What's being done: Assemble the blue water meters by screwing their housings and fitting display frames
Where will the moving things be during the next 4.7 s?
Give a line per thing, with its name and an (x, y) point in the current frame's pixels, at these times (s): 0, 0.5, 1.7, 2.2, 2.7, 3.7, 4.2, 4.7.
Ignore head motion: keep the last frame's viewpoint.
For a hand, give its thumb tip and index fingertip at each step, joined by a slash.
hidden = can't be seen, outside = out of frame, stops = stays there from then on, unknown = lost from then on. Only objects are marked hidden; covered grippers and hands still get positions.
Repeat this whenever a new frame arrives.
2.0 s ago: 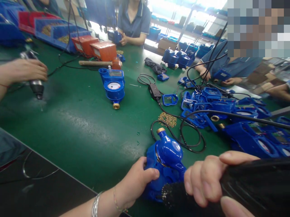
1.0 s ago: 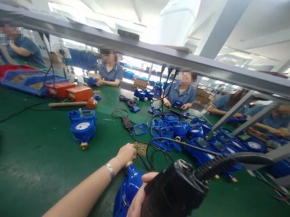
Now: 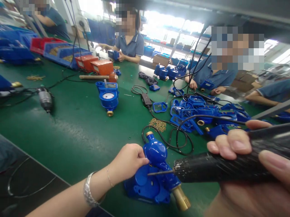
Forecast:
blue water meter with fitted cover: (153, 172) (153, 172) (150, 155) (151, 157) (153, 158) (158, 160) (152, 164) (166, 193)
black electric screwdriver: (231, 162) (224, 157) hidden hidden (179, 136) (194, 164) (204, 181) (204, 181)
left hand: (147, 160)/(142, 164) (147, 166)/(143, 149) (147, 180)/(145, 161) unknown
right hand: (256, 146)/(253, 124) (247, 136)/(251, 116) unknown

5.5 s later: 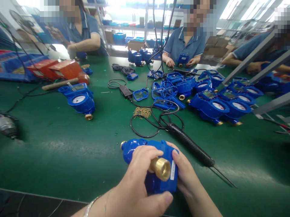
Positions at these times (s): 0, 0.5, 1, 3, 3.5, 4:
blue water meter with fitted cover: (152, 163) (151, 158) (145, 157) (61, 102) stops
blue water meter with LCD board: (209, 106) (209, 106) (209, 106) (211, 105) (213, 117) (217, 138)
right hand: (171, 148)/(163, 143) (178, 142)/(165, 141) (179, 142)/(166, 142) (222, 104)/(223, 106) unknown

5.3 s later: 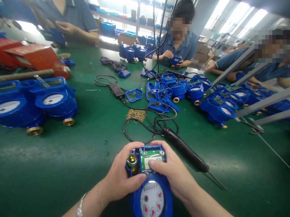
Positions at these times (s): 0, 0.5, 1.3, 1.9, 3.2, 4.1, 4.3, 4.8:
left hand: (145, 172)/(141, 146) (145, 171)/(142, 146) (145, 173)/(142, 148) (146, 171)/(142, 147) (146, 173)/(142, 146) (144, 173)/(141, 147) (144, 173)/(141, 147) (142, 178)/(140, 145)
right hand: (150, 162)/(152, 144) (151, 168)/(151, 144) (150, 170)/(152, 145) (149, 165)/(152, 145) (148, 196)/(151, 163) (162, 182)/(161, 171) (156, 192)/(159, 165) (184, 104)/(187, 96)

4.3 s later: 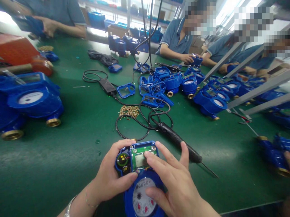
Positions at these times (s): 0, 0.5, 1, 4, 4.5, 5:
blue water meter with LCD board: (142, 178) (142, 173) (141, 167) (141, 174) (141, 174) (142, 178)
blue display frame cover: (165, 99) (165, 99) (168, 98) outside (163, 203) (143, 155)
left hand: (136, 171)/(132, 144) (134, 177)/(132, 142) (131, 170)/(130, 142) unknown
right hand: (148, 189)/(151, 162) (178, 98)/(180, 89) (172, 99)/(174, 99) outside/(227, 204) outside/(195, 201) (152, 168)/(147, 140)

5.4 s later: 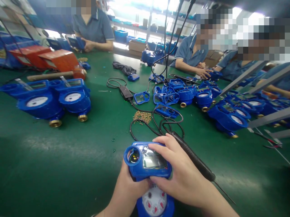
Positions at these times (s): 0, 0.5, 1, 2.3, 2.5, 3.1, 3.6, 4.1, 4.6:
right hand: (155, 170)/(147, 146) (157, 172)/(147, 148) (159, 172)/(147, 150) (155, 138)/(149, 144) (155, 138)/(150, 145) (154, 140)/(150, 145) (156, 139)/(151, 146) (155, 141)/(151, 146) (156, 139)/(154, 146)

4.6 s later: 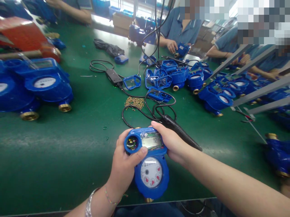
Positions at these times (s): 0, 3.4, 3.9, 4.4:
blue water meter with LCD board: (150, 160) (151, 147) (145, 129) (144, 131)
blue display frame cover: (145, 141) (155, 164) (149, 134) (148, 139)
right hand: (150, 122)/(148, 130) (179, 165)/(161, 123) (160, 103)/(150, 107) (165, 105)/(150, 107)

